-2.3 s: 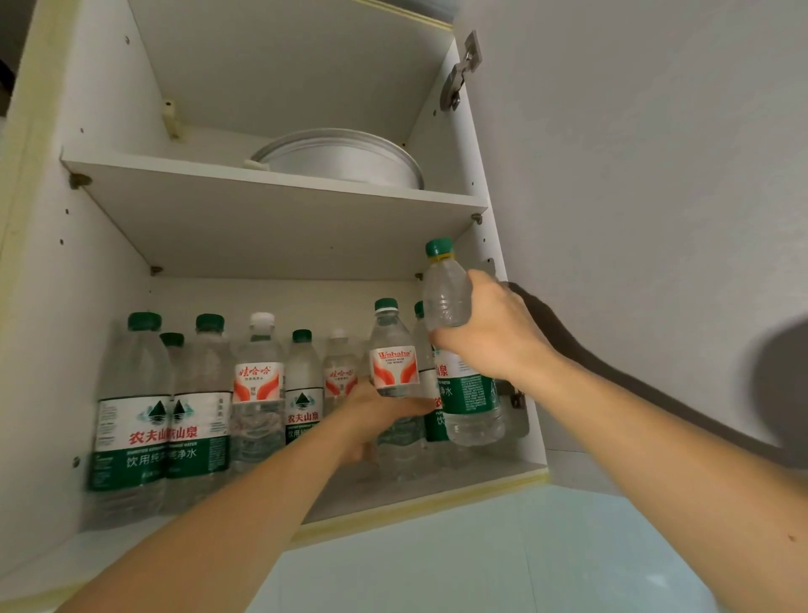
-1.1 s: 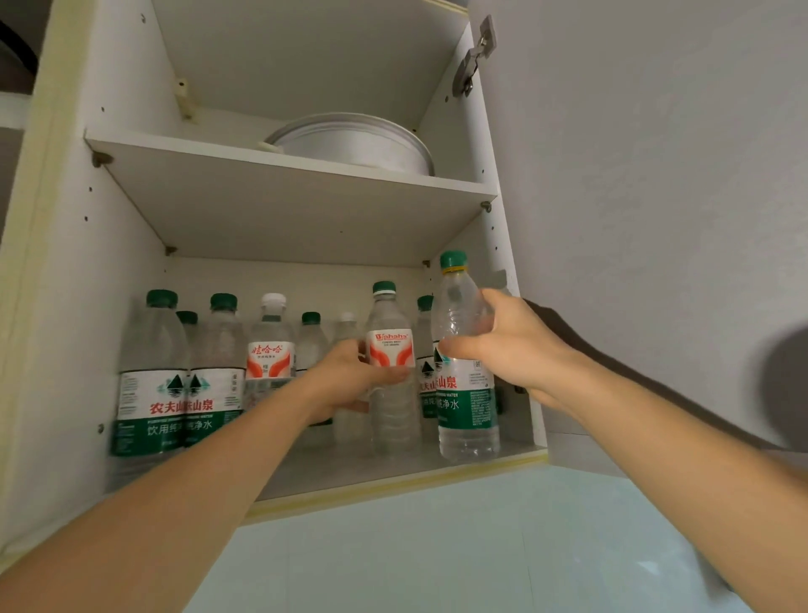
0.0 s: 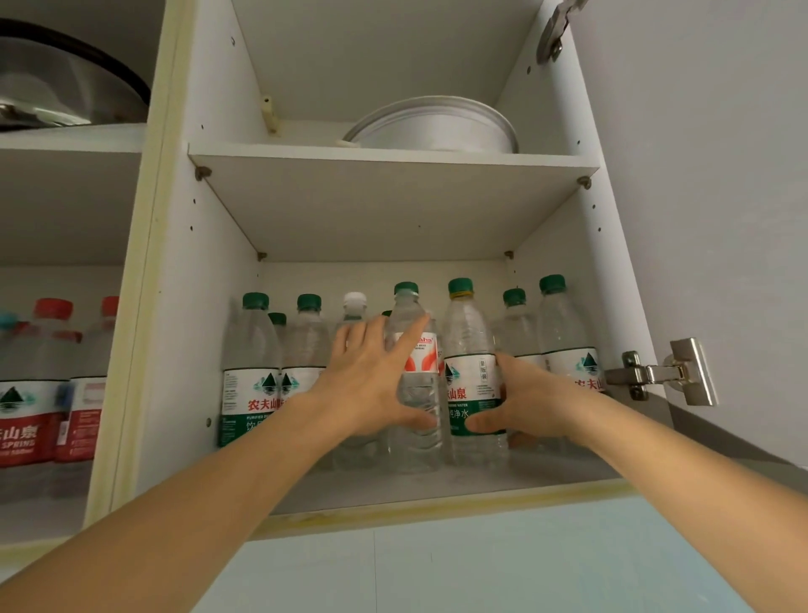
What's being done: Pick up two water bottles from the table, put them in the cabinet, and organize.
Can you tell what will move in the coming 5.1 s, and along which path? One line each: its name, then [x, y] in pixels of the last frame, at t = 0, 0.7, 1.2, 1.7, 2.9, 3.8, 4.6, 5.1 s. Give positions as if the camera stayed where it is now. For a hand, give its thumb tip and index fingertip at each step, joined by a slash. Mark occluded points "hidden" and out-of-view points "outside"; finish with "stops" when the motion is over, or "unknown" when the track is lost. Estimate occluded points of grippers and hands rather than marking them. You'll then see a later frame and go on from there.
green-label bottle with yellow neck ring: [471, 373] [452, 374] [446, 375] stops
green-capped green-label bottle: [520, 360] [520, 360] [520, 360] [520, 360] [527, 369] [508, 373] [493, 375] [493, 375]
green-capped green-label bottle: [568, 361] [568, 361] [568, 361] [568, 361] [574, 365] [554, 370] [536, 373] [532, 373]
left hand: [438, 421]/[423, 305] [432, 417]/[419, 312] [421, 418]/[408, 314] [425, 412]/[406, 315] [536, 330]/[512, 312] [523, 397]/[506, 288] [505, 402]/[496, 309] [502, 405]/[495, 310]
right hand: [466, 425]/[465, 381] [446, 425]/[454, 386] [442, 427]/[444, 388] [457, 390]/[460, 364] [540, 342]/[560, 296] [528, 353]/[511, 297] [539, 394]/[514, 311] [534, 410]/[515, 312]

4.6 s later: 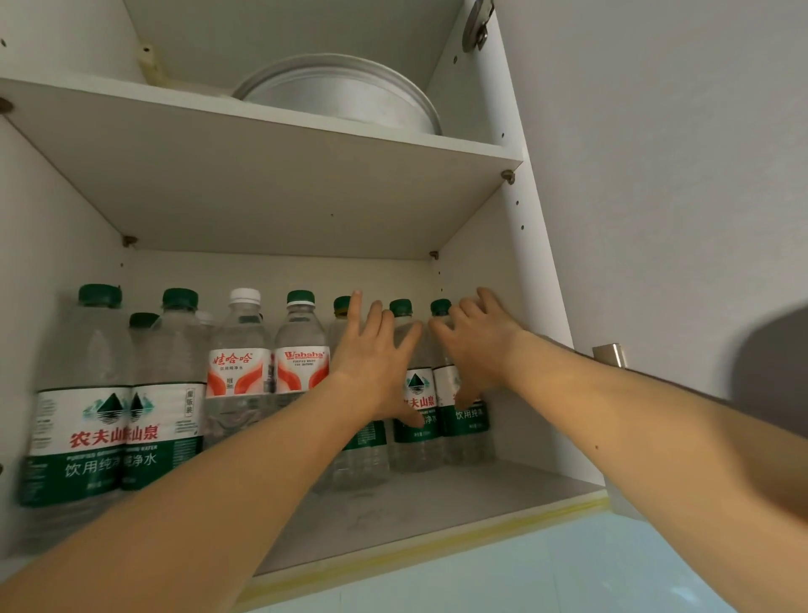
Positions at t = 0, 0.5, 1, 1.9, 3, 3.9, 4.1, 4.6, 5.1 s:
green-capped green-label bottle: [168, 399] [168, 399] [168, 399] [168, 400] [146, 403] [170, 405] [176, 402] stops
green-capped green-label bottle: [83, 411] [83, 411] [83, 411] [83, 411] [83, 411] [96, 409] [111, 407] [105, 407] [103, 403]
left hand: [424, 416]/[417, 311] [420, 419]/[415, 313] [416, 415]/[414, 321] [300, 484]/[308, 352] [237, 493]/[268, 362] [105, 454]/[128, 356] [119, 465]/[136, 366] [178, 465]/[162, 353] [249, 468]/[237, 348]
right hand: [460, 406]/[436, 314] [454, 423]/[437, 315] [457, 398]/[450, 327] [344, 443]/[307, 345] [343, 465]/[299, 357] [151, 476]/[157, 353] [159, 481]/[163, 349] [254, 469]/[231, 334] [333, 465]/[322, 335]

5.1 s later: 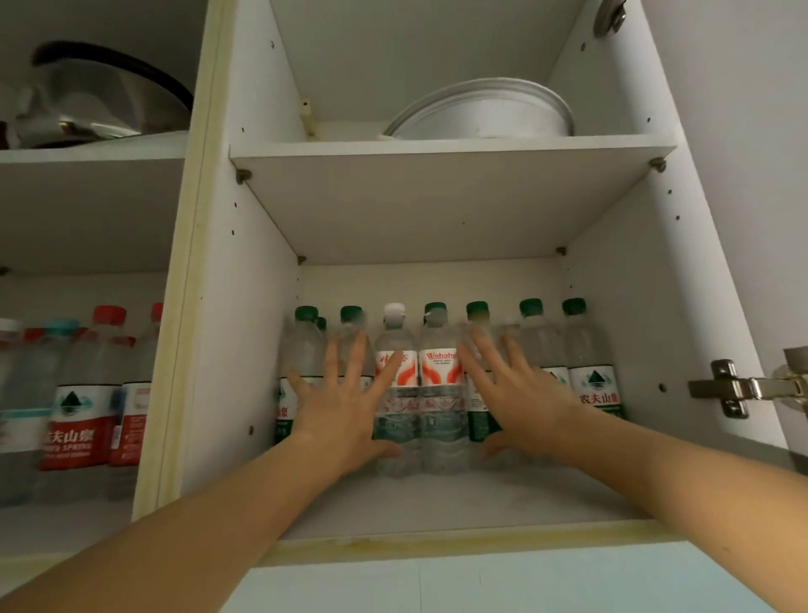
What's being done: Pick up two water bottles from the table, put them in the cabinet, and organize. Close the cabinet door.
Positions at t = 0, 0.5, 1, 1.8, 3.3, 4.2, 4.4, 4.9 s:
gray cabinet door: [751, 202] [751, 202] [751, 202] hidden outside [489, 187] [468, 203] [34, 159]
left hand: [406, 447]/[393, 346] [448, 391]/[426, 356] [617, 450]/[564, 368] unknown
right hand: [476, 452]/[461, 335] [525, 388]/[541, 329] outside unknown

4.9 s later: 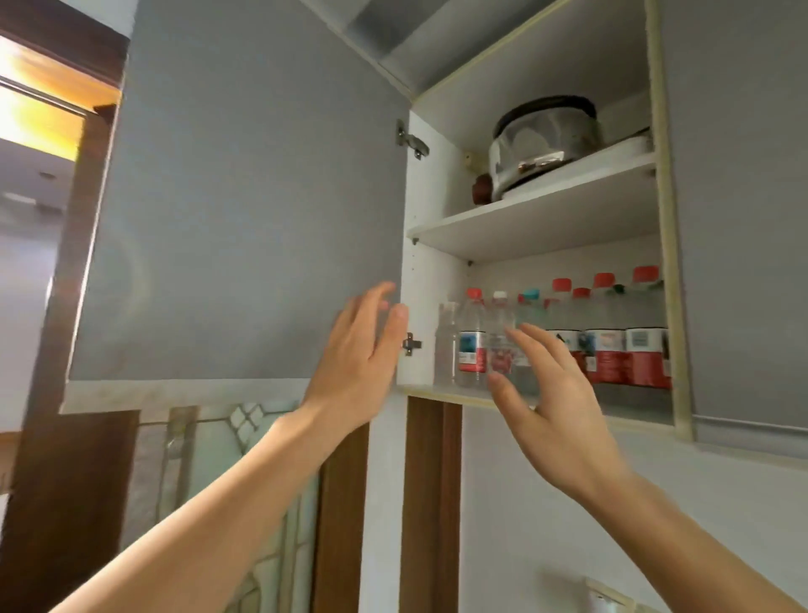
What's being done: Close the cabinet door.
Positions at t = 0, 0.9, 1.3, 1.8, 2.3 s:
gray cabinet door: [246, 202] [169, 210] [291, 219] [453, 219] [491, 249]
left hand: [399, 301]/[395, 281] [84, 225]/[155, 213] [314, 258]/[337, 221] [515, 314]/[498, 263] [568, 333]/[542, 290]
right hand: [491, 370]/[502, 319] [145, 282]/[193, 217] [275, 292]/[319, 195] [593, 307]/[620, 236] [649, 365]/[656, 301]

